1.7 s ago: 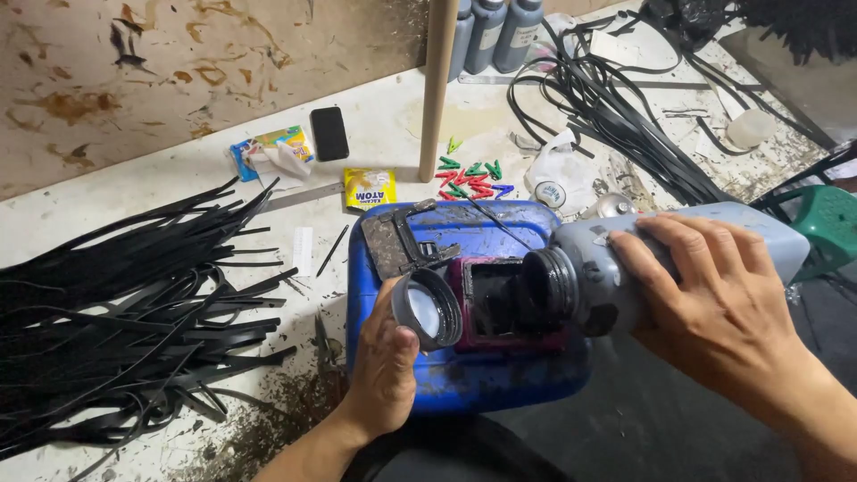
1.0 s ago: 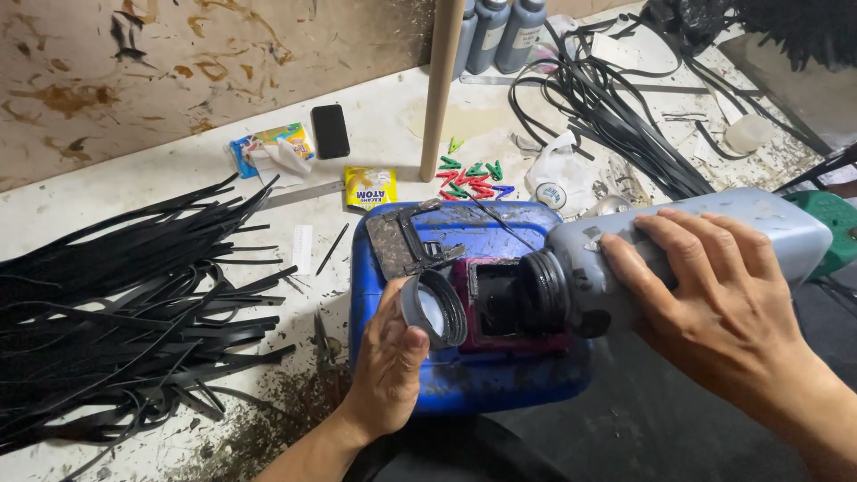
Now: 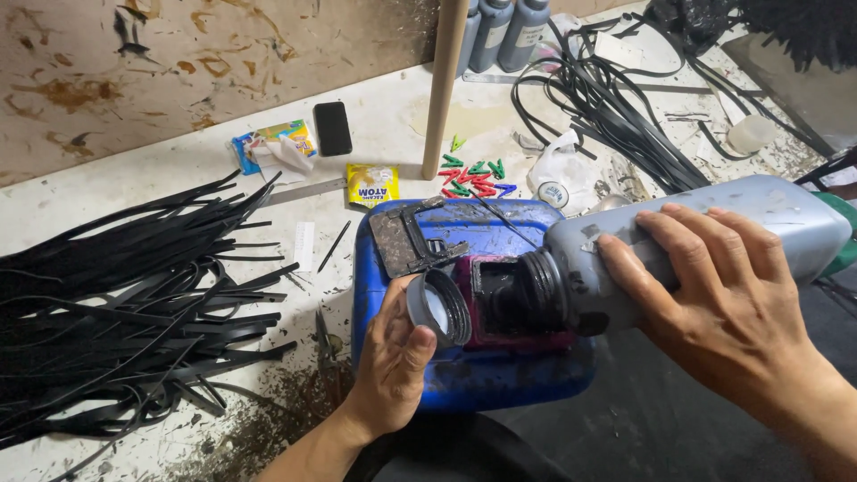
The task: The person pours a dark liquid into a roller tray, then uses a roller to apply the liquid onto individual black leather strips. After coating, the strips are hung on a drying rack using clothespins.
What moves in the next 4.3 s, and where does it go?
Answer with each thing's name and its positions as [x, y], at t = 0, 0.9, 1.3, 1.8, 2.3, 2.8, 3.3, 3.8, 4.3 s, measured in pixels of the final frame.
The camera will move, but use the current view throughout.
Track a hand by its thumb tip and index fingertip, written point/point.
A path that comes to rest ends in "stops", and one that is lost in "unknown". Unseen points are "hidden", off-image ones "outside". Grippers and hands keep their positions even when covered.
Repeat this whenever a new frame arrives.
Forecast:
grey plastic dye bottle: [692, 253] [684, 251] [664, 262] [655, 266] [641, 263] [639, 266] stops
grey stained bottle cap: [439, 309] [442, 307] [446, 309] [451, 302] [495, 290] [514, 279] [508, 276] [512, 277] [543, 298]
left hand: [426, 325]/[451, 331] [435, 327]/[446, 305] [446, 332]/[442, 288] [457, 339]/[441, 272] [505, 334]/[489, 238] [523, 323]/[512, 229] [514, 320]/[516, 235] [517, 331]/[512, 231] [502, 306]/[548, 279]
right hand: [646, 263]/[607, 242] [639, 266]/[603, 237] [631, 296]/[623, 229] [629, 302]/[625, 223] [612, 307]/[625, 217] [609, 304]/[626, 217] [605, 306]/[625, 218] [600, 315]/[624, 219] [603, 319]/[625, 220]

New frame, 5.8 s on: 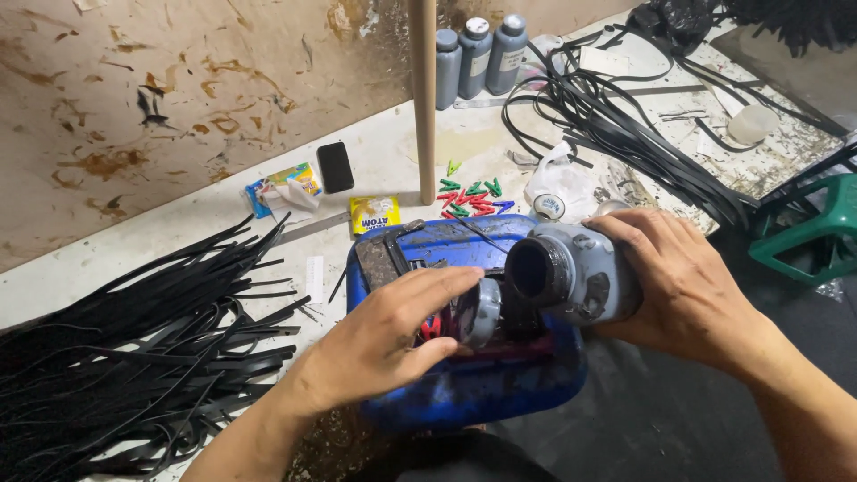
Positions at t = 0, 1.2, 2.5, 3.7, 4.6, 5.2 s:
grey stained bottle cap: [479, 312] [491, 304] [540, 243] [550, 252] [548, 265] [552, 259]
left hand: [455, 344]/[480, 274] [495, 347]/[490, 258] [565, 280]/[536, 221] [579, 308]/[545, 185] [563, 306]/[549, 234] [581, 294]/[523, 254]
right hand: [581, 324]/[591, 222] [574, 323]/[577, 233] [566, 305]/[596, 208] [560, 311]/[601, 220] [561, 320]/[595, 230] [564, 315]/[601, 227]

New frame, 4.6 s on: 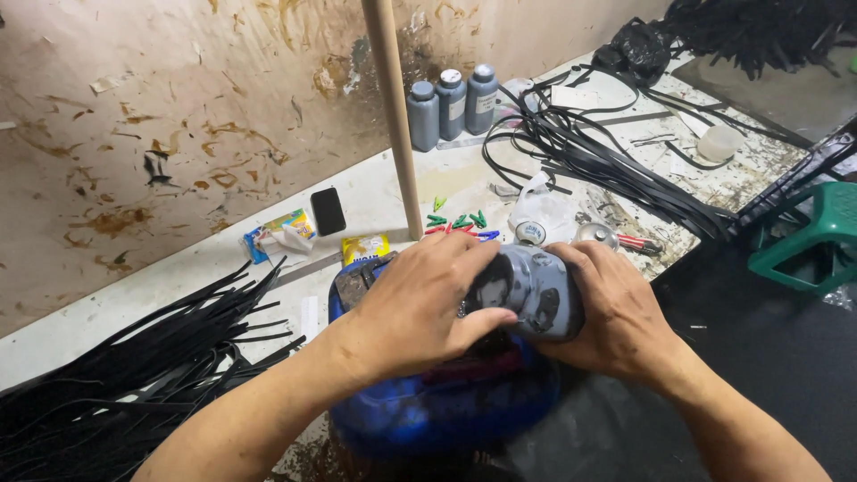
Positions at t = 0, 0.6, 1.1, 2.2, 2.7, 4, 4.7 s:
grey plastic dye bottle: [549, 292] [551, 292] [586, 272] [575, 267] [576, 267] [567, 257] [567, 257]
grey stained bottle cap: [497, 281] [499, 276] [563, 240] [584, 246] [587, 250] [574, 243] [574, 243]
left hand: [515, 319]/[498, 254] [528, 305]/[478, 274] [534, 312]/[509, 224] [416, 322]/[413, 318] [417, 319]/[412, 312] [382, 338]/[340, 278] [370, 317]/[335, 260]
right hand: [528, 336]/[547, 248] [532, 332]/[553, 246] [557, 304]/[604, 218] [557, 271]/[598, 253] [556, 275]/[597, 257] [498, 361]/[522, 341] [498, 357]/[524, 336]

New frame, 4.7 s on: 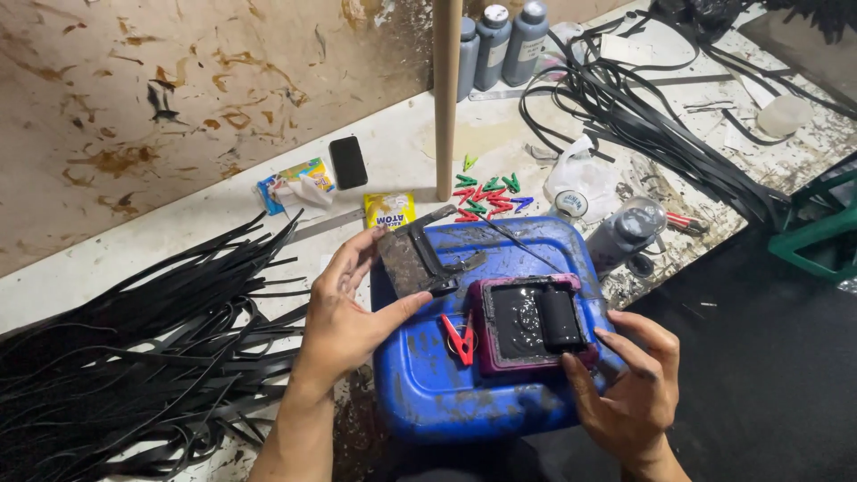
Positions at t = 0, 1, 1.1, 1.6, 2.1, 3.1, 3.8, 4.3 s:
notched metal tray cover plate: [419, 257] [532, 334] [534, 331] [522, 329] [524, 321] stops
left hand: [425, 298]/[385, 230] [499, 349]/[483, 315] [496, 337]/[484, 312] [503, 394]/[494, 281] [508, 381]/[494, 274] [508, 377]/[495, 280] [508, 377]/[495, 278] [508, 381]/[492, 269]
right hand: [569, 353]/[606, 335] [609, 326]/[598, 320] [582, 341]/[605, 308] [575, 381]/[576, 279] [582, 372]/[573, 276] [580, 374]/[567, 276] [587, 379]/[568, 272] [587, 372]/[565, 274]

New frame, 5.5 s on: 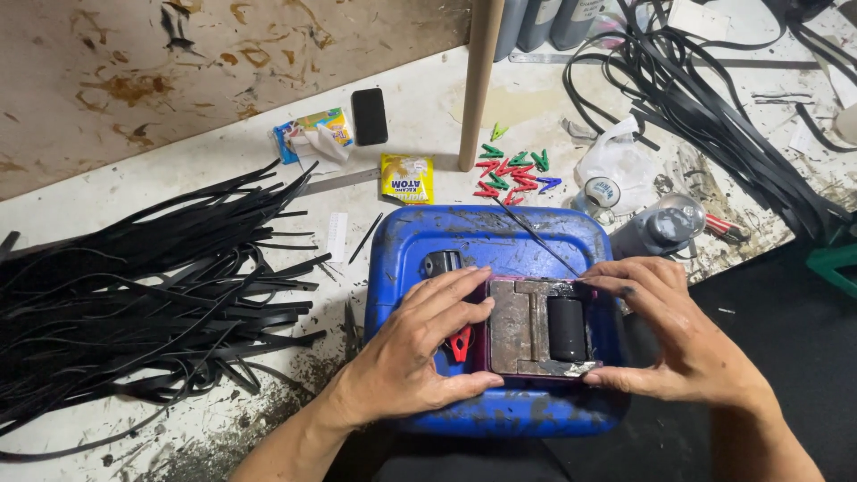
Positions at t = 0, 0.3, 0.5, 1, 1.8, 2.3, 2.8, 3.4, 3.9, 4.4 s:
left hand: [500, 383]/[491, 311] [500, 384]/[490, 311] [499, 382]/[493, 309] [501, 384]/[495, 306] [504, 382]/[494, 297] [501, 370]/[490, 286] [500, 369]/[487, 278] [499, 387]/[484, 274] [498, 383]/[487, 281] [501, 386]/[489, 282]

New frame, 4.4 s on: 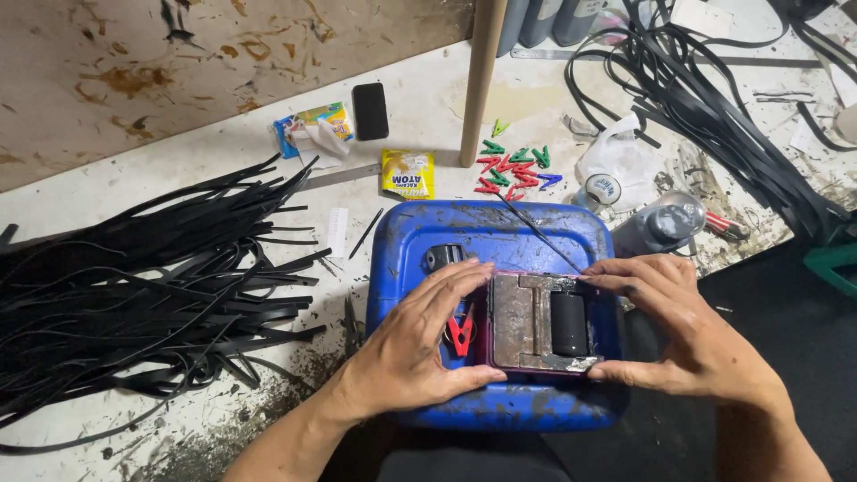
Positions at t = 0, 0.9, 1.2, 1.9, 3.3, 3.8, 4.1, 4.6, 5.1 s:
left hand: [502, 379]/[491, 275] [505, 376]/[495, 293] [505, 376]/[498, 296] [506, 376]/[500, 294] [504, 365]/[494, 276] stops
right hand: [592, 380]/[587, 291] [594, 379]/[593, 288] [595, 378]/[589, 288] [599, 387]/[588, 284] [593, 377]/[590, 280] [591, 371]/[592, 277] [590, 372]/[592, 278] [603, 370]/[607, 277] [614, 320]/[630, 312]

